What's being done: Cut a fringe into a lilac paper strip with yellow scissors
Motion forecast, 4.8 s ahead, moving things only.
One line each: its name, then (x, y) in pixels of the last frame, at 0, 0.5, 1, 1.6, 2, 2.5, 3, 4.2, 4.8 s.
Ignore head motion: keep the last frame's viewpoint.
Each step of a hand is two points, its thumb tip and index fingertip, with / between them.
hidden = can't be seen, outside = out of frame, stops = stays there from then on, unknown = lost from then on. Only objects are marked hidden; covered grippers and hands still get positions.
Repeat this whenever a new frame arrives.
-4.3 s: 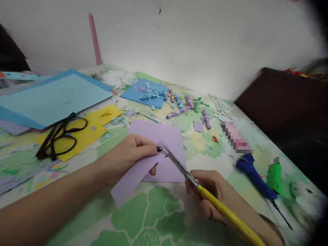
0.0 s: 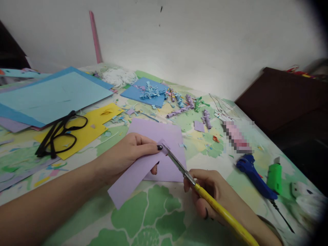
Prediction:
left hand: (162, 148)/(163, 164) (163, 149)/(163, 164) (164, 148)/(162, 162) (164, 148)/(160, 164) (163, 150)/(162, 164) (163, 149)/(161, 165) (164, 149)/(158, 165) (162, 149)/(159, 165) (163, 149)/(155, 166)
right hand: (187, 216)/(197, 201) (181, 212)/(198, 201) (185, 214)/(197, 201) (186, 212)/(198, 202) (180, 212)/(198, 200) (180, 212)/(198, 200) (186, 213)/(202, 201) (187, 213)/(193, 198) (190, 216)/(191, 198)

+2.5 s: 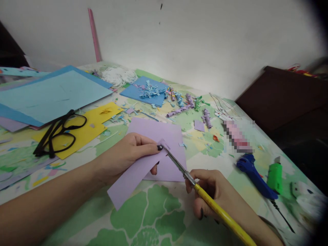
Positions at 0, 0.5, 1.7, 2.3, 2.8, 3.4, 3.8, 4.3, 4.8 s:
right hand: (180, 213)/(198, 200) (187, 214)/(202, 201) (187, 214)/(193, 198) (190, 216)/(192, 198) (186, 212)/(195, 199) (183, 210)/(196, 199) (189, 218)/(187, 195) (184, 215)/(191, 197) (181, 211)/(196, 199)

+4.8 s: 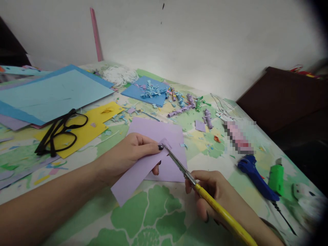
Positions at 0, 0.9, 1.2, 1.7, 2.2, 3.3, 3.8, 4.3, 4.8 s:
left hand: (164, 148)/(163, 166) (164, 148)/(168, 161) (164, 147)/(164, 164) (163, 147)/(161, 165) (165, 147)/(168, 161) (165, 147)/(165, 163) (165, 147)/(166, 162) (164, 147)/(160, 166) (165, 147)/(160, 166)
right hand: (183, 212)/(198, 200) (189, 217)/(188, 196) (183, 212)/(194, 198) (184, 215)/(193, 198) (189, 217)/(188, 195) (185, 214)/(192, 198) (188, 219)/(187, 196) (181, 218)/(193, 199) (184, 212)/(193, 200)

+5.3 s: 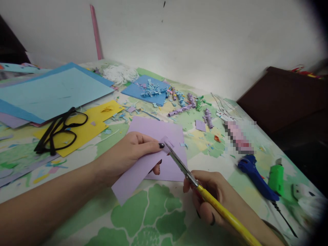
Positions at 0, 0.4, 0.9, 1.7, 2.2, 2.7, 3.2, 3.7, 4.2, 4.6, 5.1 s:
left hand: (165, 146)/(166, 163) (165, 146)/(163, 164) (165, 146)/(163, 163) (166, 146)/(159, 166) (165, 146)/(161, 165) (166, 147)/(166, 162) (164, 148)/(158, 167) (164, 147)/(163, 163) (164, 147)/(162, 165) (165, 147)/(157, 166) (165, 146)/(164, 163)
right hand: (186, 220)/(189, 198) (181, 212)/(193, 198) (184, 220)/(195, 201) (182, 216)/(192, 198) (183, 210)/(197, 200) (181, 208)/(194, 199) (192, 218)/(188, 196) (184, 214)/(190, 196) (190, 216)/(187, 194) (190, 216)/(187, 194) (182, 210)/(193, 198)

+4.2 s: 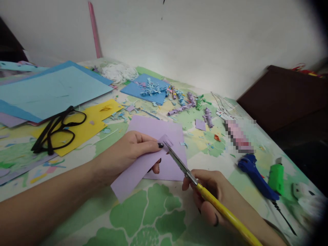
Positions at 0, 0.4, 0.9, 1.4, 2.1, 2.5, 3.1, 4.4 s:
lilac paper strip: (136, 170) (136, 170) (137, 170) (137, 170) (137, 170) (141, 171) (140, 164) (143, 165)
yellow-handled scissors: (205, 193) (206, 193) (203, 193) (206, 194) (203, 193) (209, 191) (214, 188) (214, 192)
left hand: (164, 146)/(161, 164) (165, 146)/(156, 165) (165, 146)/(164, 162) (165, 146)/(158, 166) (164, 146)/(162, 164) (167, 149)/(162, 166) (167, 147)/(161, 161) (162, 146)/(161, 154)
right hand: (189, 216)/(187, 194) (190, 216)/(187, 194) (181, 210)/(193, 198) (190, 218)/(186, 196) (182, 211)/(192, 200) (194, 211)/(194, 203) (212, 207)/(195, 196) (214, 208)/(201, 197)

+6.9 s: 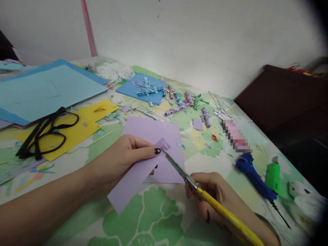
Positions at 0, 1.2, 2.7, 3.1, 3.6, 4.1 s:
right hand: (197, 214)/(194, 204) (204, 218)/(193, 205) (194, 212)/(191, 201) (214, 215)/(190, 200) (209, 215)/(188, 201) (202, 212)/(190, 202)

